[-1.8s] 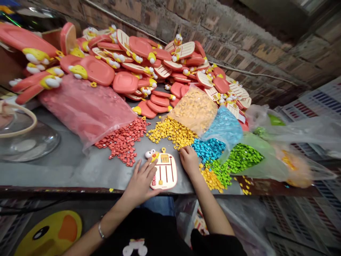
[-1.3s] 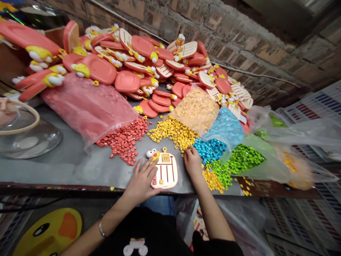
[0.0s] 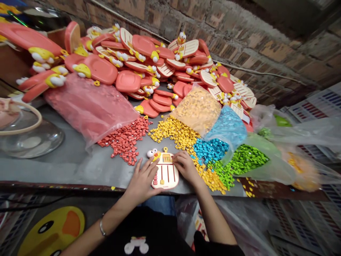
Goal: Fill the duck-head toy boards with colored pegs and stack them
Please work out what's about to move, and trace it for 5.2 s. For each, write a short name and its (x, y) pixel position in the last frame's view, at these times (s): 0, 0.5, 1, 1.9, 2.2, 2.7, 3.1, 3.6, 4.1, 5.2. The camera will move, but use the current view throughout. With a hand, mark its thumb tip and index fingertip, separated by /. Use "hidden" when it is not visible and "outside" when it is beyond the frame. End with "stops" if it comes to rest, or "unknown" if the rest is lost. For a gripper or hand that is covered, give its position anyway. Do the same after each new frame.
small yellow peg: hidden hidden (181, 153) (161, 163) (162, 173) stops
small yellow peg: hidden hidden hidden hidden hidden (176, 150) (173, 162) (162, 169) stops
right hand: (173, 161)/(172, 163) (166, 172)/(165, 171) (183, 153)/(179, 154) (164, 166)/(163, 165) (172, 155)/(170, 153) (176, 151)/(174, 152) (174, 163)/(171, 164) (167, 170)/(163, 165) (196, 151)/(192, 149) (172, 167)/(170, 171)

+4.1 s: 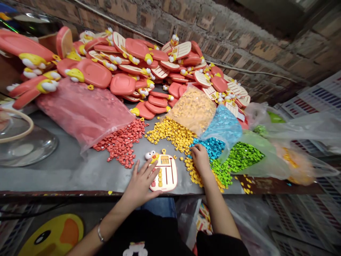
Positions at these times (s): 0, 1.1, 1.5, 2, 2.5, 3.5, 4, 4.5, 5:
small blue peg: hidden (167, 166) (167, 182) (167, 182) (167, 182) (167, 182) (167, 184) stops
small blue peg: hidden hidden hidden (179, 156) (170, 163) (167, 179) hidden hidden hidden
small blue peg: hidden hidden hidden hidden hidden hidden (180, 155) (172, 159) (172, 167)
left hand: (159, 190)/(161, 169) (160, 189)/(161, 171) (161, 189)/(160, 171) (162, 190)/(160, 170) (162, 190)/(161, 170) (164, 189)/(161, 170) (168, 194)/(169, 178) (166, 191)/(168, 178) (166, 193)/(167, 181)
right hand: (193, 150)/(189, 149) (169, 168)/(168, 172) (183, 159)/(181, 160) (181, 157)/(178, 157) (171, 163)/(169, 165) (192, 159)/(186, 158) (185, 158)/(180, 158) (174, 161)/(171, 162) (174, 168)/(170, 169)

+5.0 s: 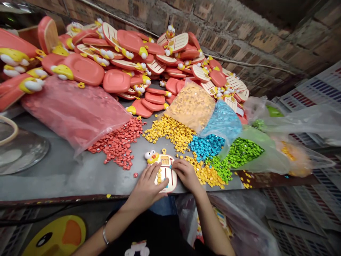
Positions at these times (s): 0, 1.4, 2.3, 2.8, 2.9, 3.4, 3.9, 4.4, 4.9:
small blue peg: (172, 166) hidden (166, 175) stops
small green peg: hidden hidden hidden hidden hidden hidden (225, 158) (179, 157) (173, 176)
left hand: (166, 193)/(167, 180) (166, 190)/(168, 175) (164, 190)/(167, 178) (164, 190)/(164, 169) (164, 190)/(164, 169) (163, 190)/(165, 169) (162, 189)/(161, 166) (162, 191)/(166, 169) (162, 190)/(166, 171)
right hand: (173, 167)/(170, 169) (171, 159)/(170, 162) (169, 169)/(166, 171) (201, 156)/(198, 155) (204, 158)/(201, 156) (232, 165)/(235, 161) (224, 159)/(222, 156) (182, 162)/(179, 161) (191, 168)/(188, 169)

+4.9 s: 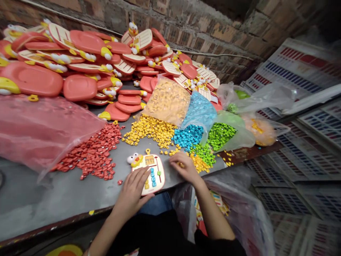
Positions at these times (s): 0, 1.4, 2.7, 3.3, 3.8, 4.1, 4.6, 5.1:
small green peg: (159, 174) (160, 175) (161, 178) (161, 177) (161, 181) stops
small green peg: hidden (203, 147) (157, 159) (158, 169) (160, 177) stops
small green peg: hidden hidden hidden hidden hidden (210, 148) (180, 143) (156, 158)
left hand: (151, 190)/(151, 170) (159, 190)/(160, 172) (159, 191)/(156, 170) (155, 187)/(156, 169) (155, 187)/(158, 170) (157, 188)/(158, 172) (158, 191)/(158, 174) (159, 192)/(158, 173)
right hand: (175, 161)/(172, 162) (202, 149)/(201, 144) (155, 155)/(155, 158) (156, 161)/(154, 153) (209, 149)/(207, 146) (208, 148)/(206, 147) (180, 144)/(179, 143) (155, 158)/(152, 159)

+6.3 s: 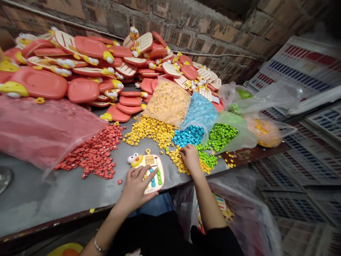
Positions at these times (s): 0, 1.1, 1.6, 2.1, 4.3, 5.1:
small green peg: (180, 149) (163, 161) (158, 168) (158, 169) hidden hidden
right hand: (181, 151)/(180, 153) (165, 162)/(162, 163) (154, 158)/(155, 160) (155, 157)/(156, 154) unknown

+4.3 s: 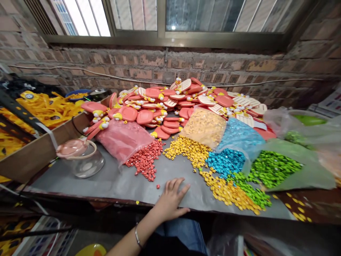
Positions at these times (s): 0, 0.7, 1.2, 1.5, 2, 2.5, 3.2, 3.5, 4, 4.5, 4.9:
red-backed duck-head toy board: (169, 130) (169, 130) (167, 127) (169, 134) (189, 181) (183, 180) (184, 178) (185, 178) (184, 179) (183, 182) (183, 183)
small red peg: hidden hidden hidden hidden hidden hidden (174, 146) (190, 158) (187, 165) (174, 175) (175, 193)
left hand: (187, 211)/(189, 185) (188, 206)/(187, 185) (186, 203)/(186, 185) (185, 201)/(185, 184) (177, 193)/(172, 176) (178, 190)/(174, 174) (176, 191)/(177, 177) (176, 188)/(177, 176) (182, 194)/(178, 176) (184, 196)/(176, 172) (185, 198)/(176, 178)

